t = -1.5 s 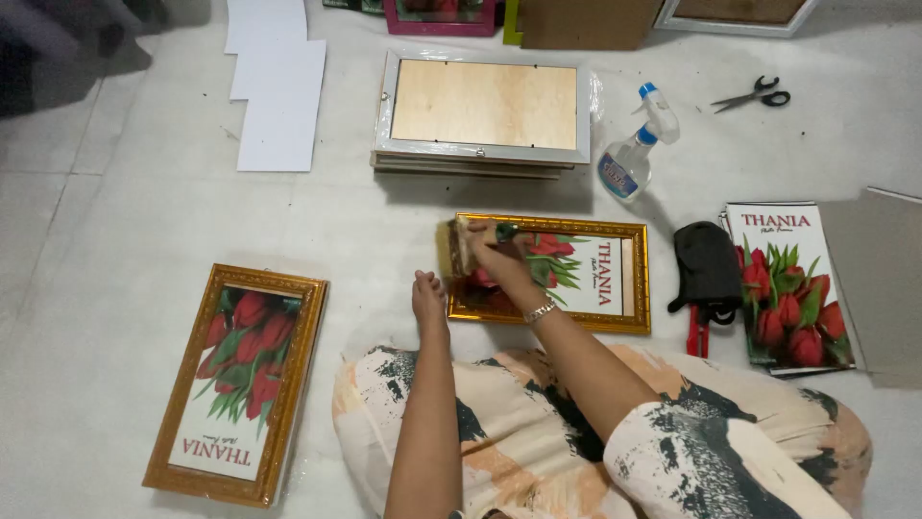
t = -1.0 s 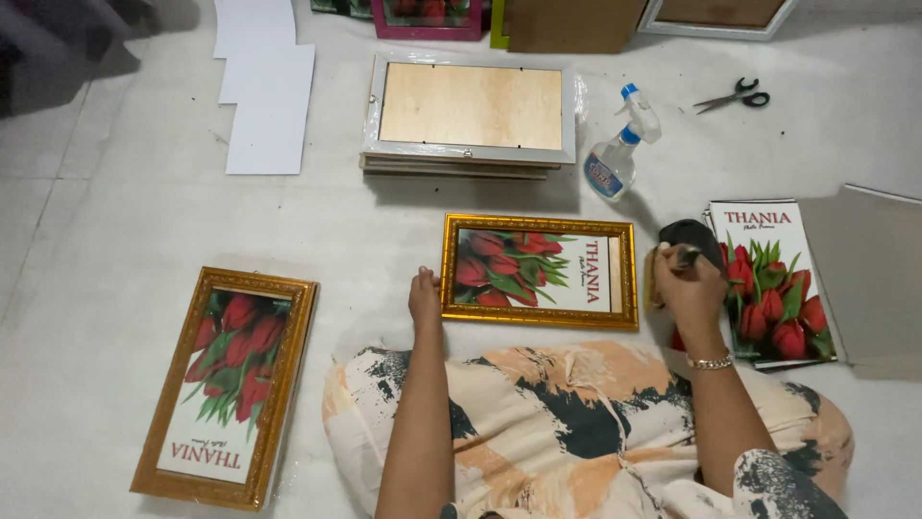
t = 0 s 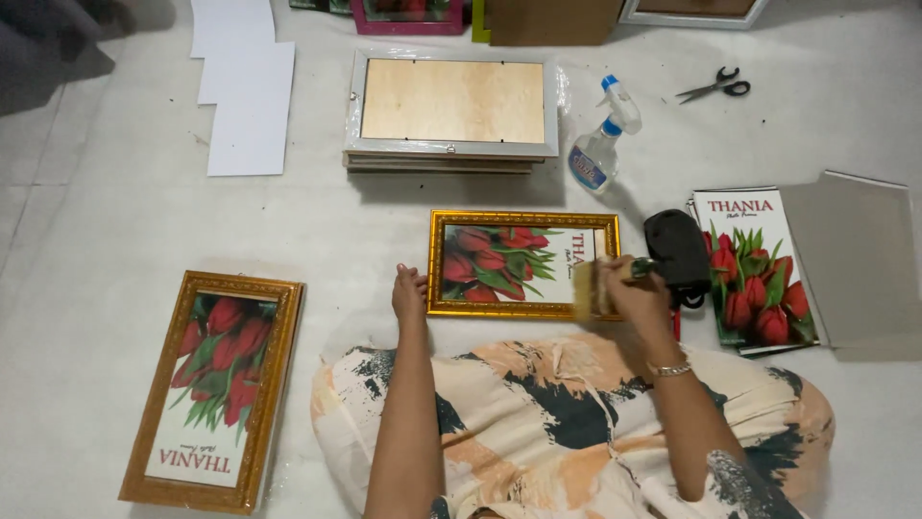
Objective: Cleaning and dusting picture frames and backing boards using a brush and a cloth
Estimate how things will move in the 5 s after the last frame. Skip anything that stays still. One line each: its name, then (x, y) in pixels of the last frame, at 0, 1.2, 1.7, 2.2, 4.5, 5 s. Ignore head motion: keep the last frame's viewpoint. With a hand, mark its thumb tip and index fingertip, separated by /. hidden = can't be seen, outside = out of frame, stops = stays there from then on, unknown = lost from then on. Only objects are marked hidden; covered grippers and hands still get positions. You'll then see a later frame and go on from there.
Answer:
wide paintbrush with green-tipped handle: (608, 284) (645, 239) (483, 222) (609, 230) (663, 184) (663, 184)
left hand: (402, 264)/(417, 269) (405, 260)/(420, 266) (407, 259)/(421, 265) (408, 260)/(421, 266) outside unknown
right hand: (603, 274)/(609, 267) (644, 224)/(648, 222) (468, 218)/(474, 208) (593, 218)/(600, 215) unknown

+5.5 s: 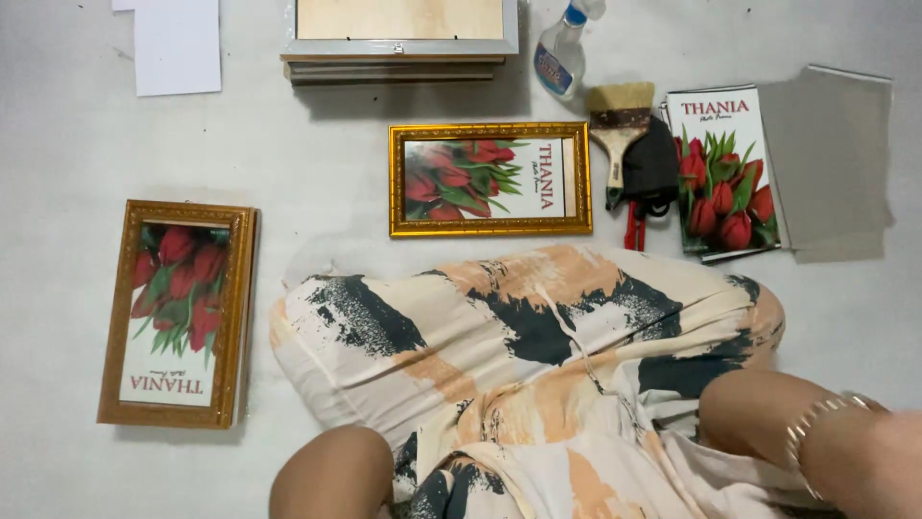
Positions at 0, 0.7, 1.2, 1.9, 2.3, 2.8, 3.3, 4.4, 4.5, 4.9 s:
wide paintbrush with green-tipped handle: (618, 134) (611, 152) (596, 181) (571, 168) (514, 190) (486, 172) (448, 164) (395, 145) (403, 171) (581, 171)
left hand: outside (402, 225)/(395, 218) (408, 224)/(392, 216) (428, 232)/(378, 208) (400, 213)/(357, 213) (396, 212)/(354, 214) (384, 211)/(354, 216) (375, 211)/(353, 217) stops
right hand: (846, 371)/(841, 378) (604, 211)/(608, 184) (617, 173)/(633, 160) (570, 168)/(577, 167) (515, 191)/(513, 184) (489, 170)/(485, 161) (448, 173)/(445, 160) (402, 165)/(395, 151) (411, 182)/(404, 173) (583, 184)/(580, 171)

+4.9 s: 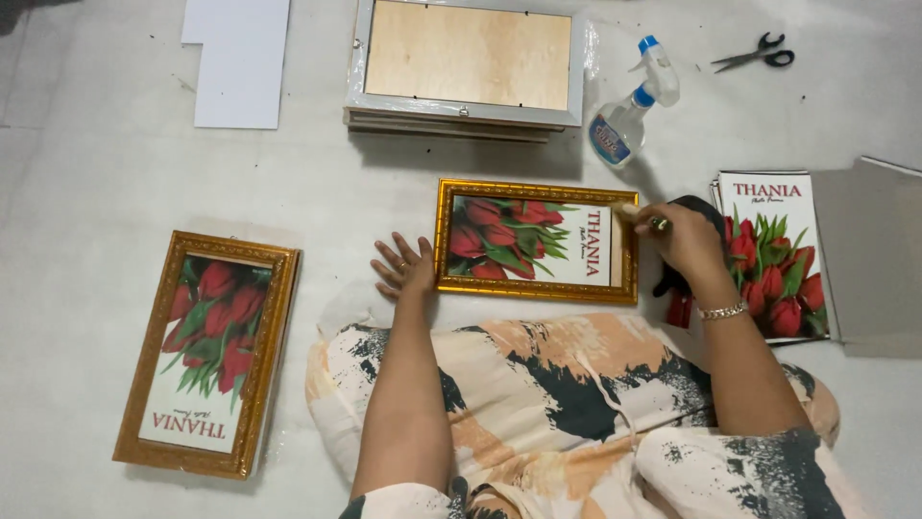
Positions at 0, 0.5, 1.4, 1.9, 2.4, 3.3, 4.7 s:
wide paintbrush with green-tipped handle: (640, 219) (474, 216) (604, 266) (476, 238) (479, 192) (475, 251) (574, 212)
right hand: (639, 232)/(637, 219) (471, 219)/(465, 206) (588, 256)/(596, 254) (461, 236)/(471, 229) (468, 180)/(475, 179) (462, 241)/(472, 245) (564, 199)/(570, 191)

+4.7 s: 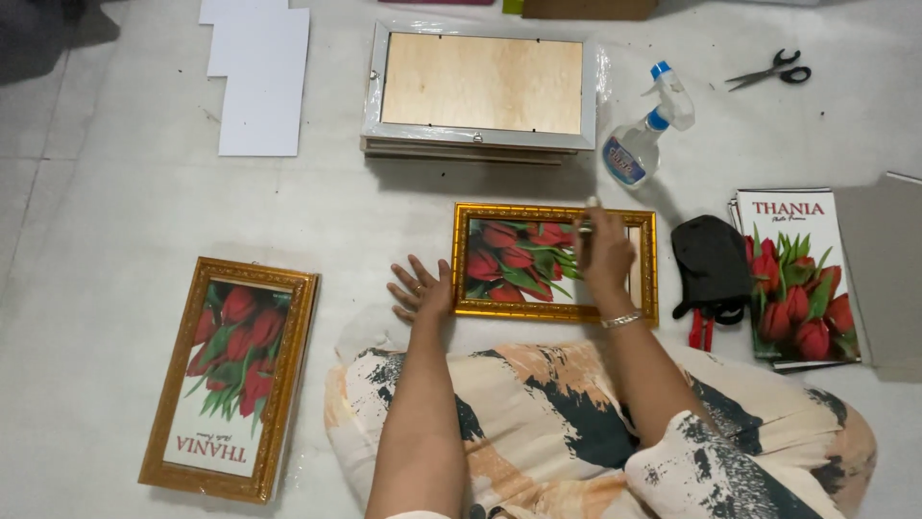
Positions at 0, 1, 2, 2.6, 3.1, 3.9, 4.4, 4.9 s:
wide paintbrush with green-tipped handle: (588, 235) (632, 255) (670, 286) (490, 270) (506, 267) (628, 233) (650, 230) (659, 235)
right hand: (577, 222)/(584, 214) (613, 252)/(621, 253) (659, 280)/(660, 276) (485, 266)/(482, 256) (511, 265)/(507, 253) (626, 239)/(620, 229) (643, 245)/(646, 236) (659, 246)/(658, 247)

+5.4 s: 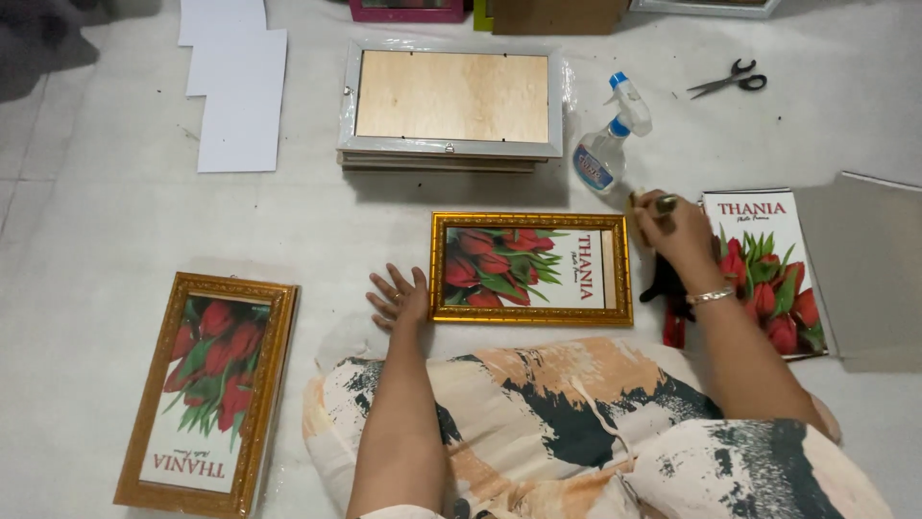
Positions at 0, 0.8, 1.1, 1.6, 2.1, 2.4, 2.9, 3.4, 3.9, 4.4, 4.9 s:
wide paintbrush with green-tipped handle: (645, 212) (475, 247) (649, 248) (448, 281) (612, 299) (680, 273) (686, 154) (670, 164) (635, 177) stops
clear spray bottle with blue nozzle: (606, 144) (606, 144) (606, 144) (606, 144) (606, 144) (606, 144) (606, 144) (606, 144) (626, 177) (641, 305) (559, 305)
right hand: (634, 218)/(638, 211) (481, 241)/(495, 236) (644, 247)/(652, 247) (456, 278)/(456, 270) (595, 287)/(599, 279) (655, 263)/(658, 255) (655, 209)/(651, 199) (635, 186)/(640, 162) (628, 153)/(656, 138) (608, 287)/(628, 275) (516, 280)/(528, 274)

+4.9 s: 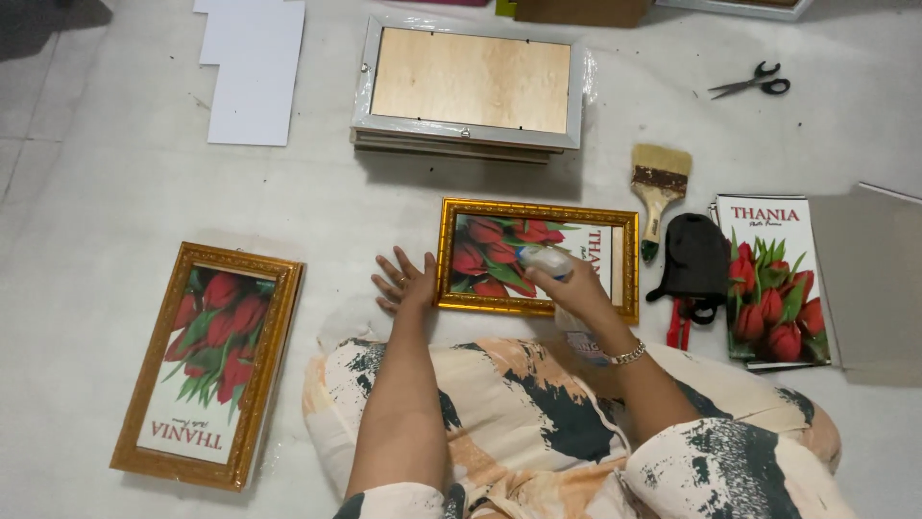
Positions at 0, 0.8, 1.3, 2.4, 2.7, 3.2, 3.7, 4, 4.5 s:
clear spray bottle with blue nozzle: (568, 300) (637, 139) stops
black cloth: (694, 261) (694, 261) (711, 241) (604, 280) (505, 267) (573, 296) (509, 289) (480, 250) (537, 250)
right hand: (528, 272)/(539, 266) (630, 139)/(666, 102) (705, 248)/(719, 226) (602, 284)/(600, 261) (496, 279)/(495, 255) (577, 306)/(563, 291) (506, 304)/(495, 291) (473, 261)/(465, 246) (541, 247)/(540, 225)

